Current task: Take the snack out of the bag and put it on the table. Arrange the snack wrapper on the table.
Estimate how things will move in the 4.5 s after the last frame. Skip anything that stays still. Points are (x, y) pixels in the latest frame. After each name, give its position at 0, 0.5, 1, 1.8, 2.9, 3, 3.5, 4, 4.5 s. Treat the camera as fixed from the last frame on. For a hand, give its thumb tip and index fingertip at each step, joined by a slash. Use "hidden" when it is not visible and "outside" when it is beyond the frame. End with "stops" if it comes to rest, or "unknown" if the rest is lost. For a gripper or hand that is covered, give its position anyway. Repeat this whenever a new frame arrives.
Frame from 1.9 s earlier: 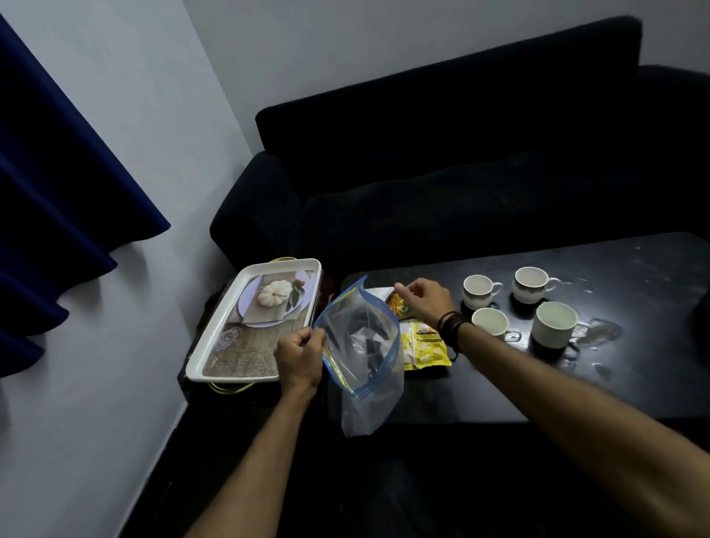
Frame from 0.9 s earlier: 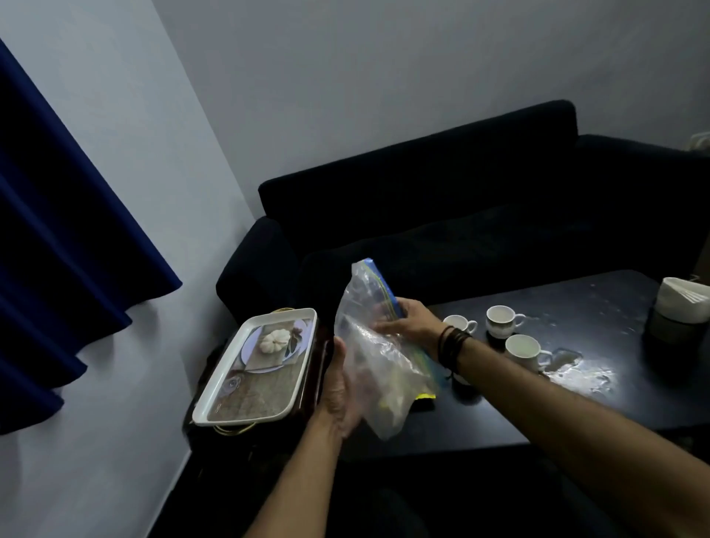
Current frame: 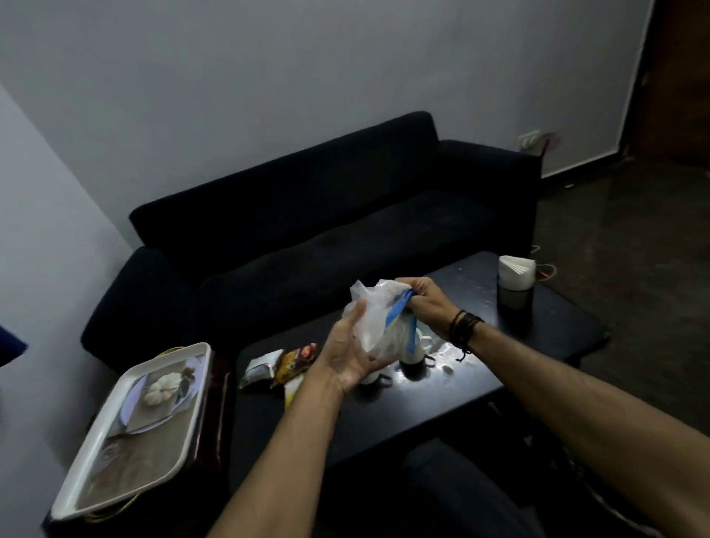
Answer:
clear zip bag with blue seal: (384, 318) (503, 332) (660, 420) (647, 469) hidden hidden hidden hidden hidden
yellow snack packet: (294, 390) (294, 390) (294, 390) (294, 390) (294, 390) (303, 396) (291, 409) (286, 413) (274, 410)
left hand: (364, 299)/(388, 312) (483, 327)/(491, 320) (605, 430)/(591, 402) (555, 408)/(546, 388) (283, 427)/(269, 412) (276, 424)/(259, 410) (298, 409)/(274, 406) (277, 432)/(259, 410) (293, 402)/(262, 413)
right hand: (406, 309)/(389, 308) (508, 325)/(503, 307) (699, 430)/(693, 422) (596, 395)/(601, 371) (314, 408)/(309, 377) (307, 420)/(304, 382) (286, 375)/(281, 358) (304, 386)/(296, 373) (308, 388)/(296, 358)

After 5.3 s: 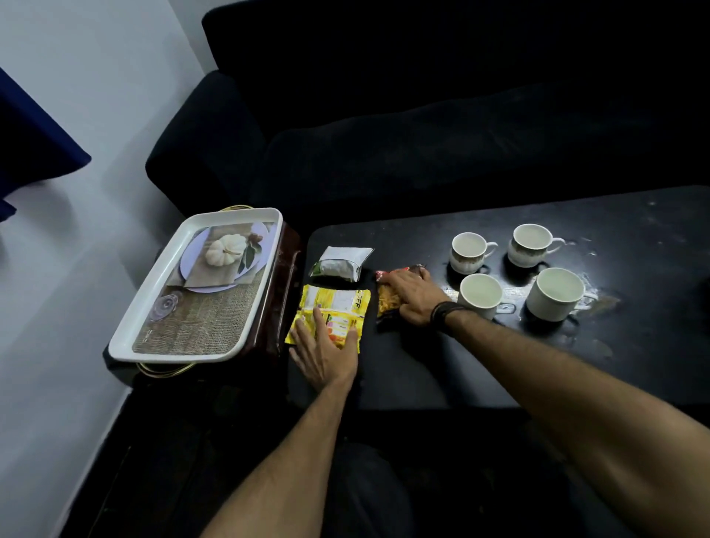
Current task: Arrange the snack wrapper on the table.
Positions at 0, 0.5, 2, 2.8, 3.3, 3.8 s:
yellow snack packet: (331, 317) (337, 311) (338, 308) stops
small white packet: (342, 263) (339, 260) (360, 241) (354, 240) (340, 242) (341, 243)
left hand: (354, 328)/(313, 307) (348, 336)/(331, 302) (349, 324)/(342, 310) (355, 321)/(334, 300) (359, 318)/(338, 300) (360, 317)/(337, 295)
right hand: (402, 305)/(383, 276) (349, 280)/(332, 260) (389, 292)/(395, 267) (350, 254)/(348, 226) (342, 269)/(330, 239) (367, 292)/(386, 264)

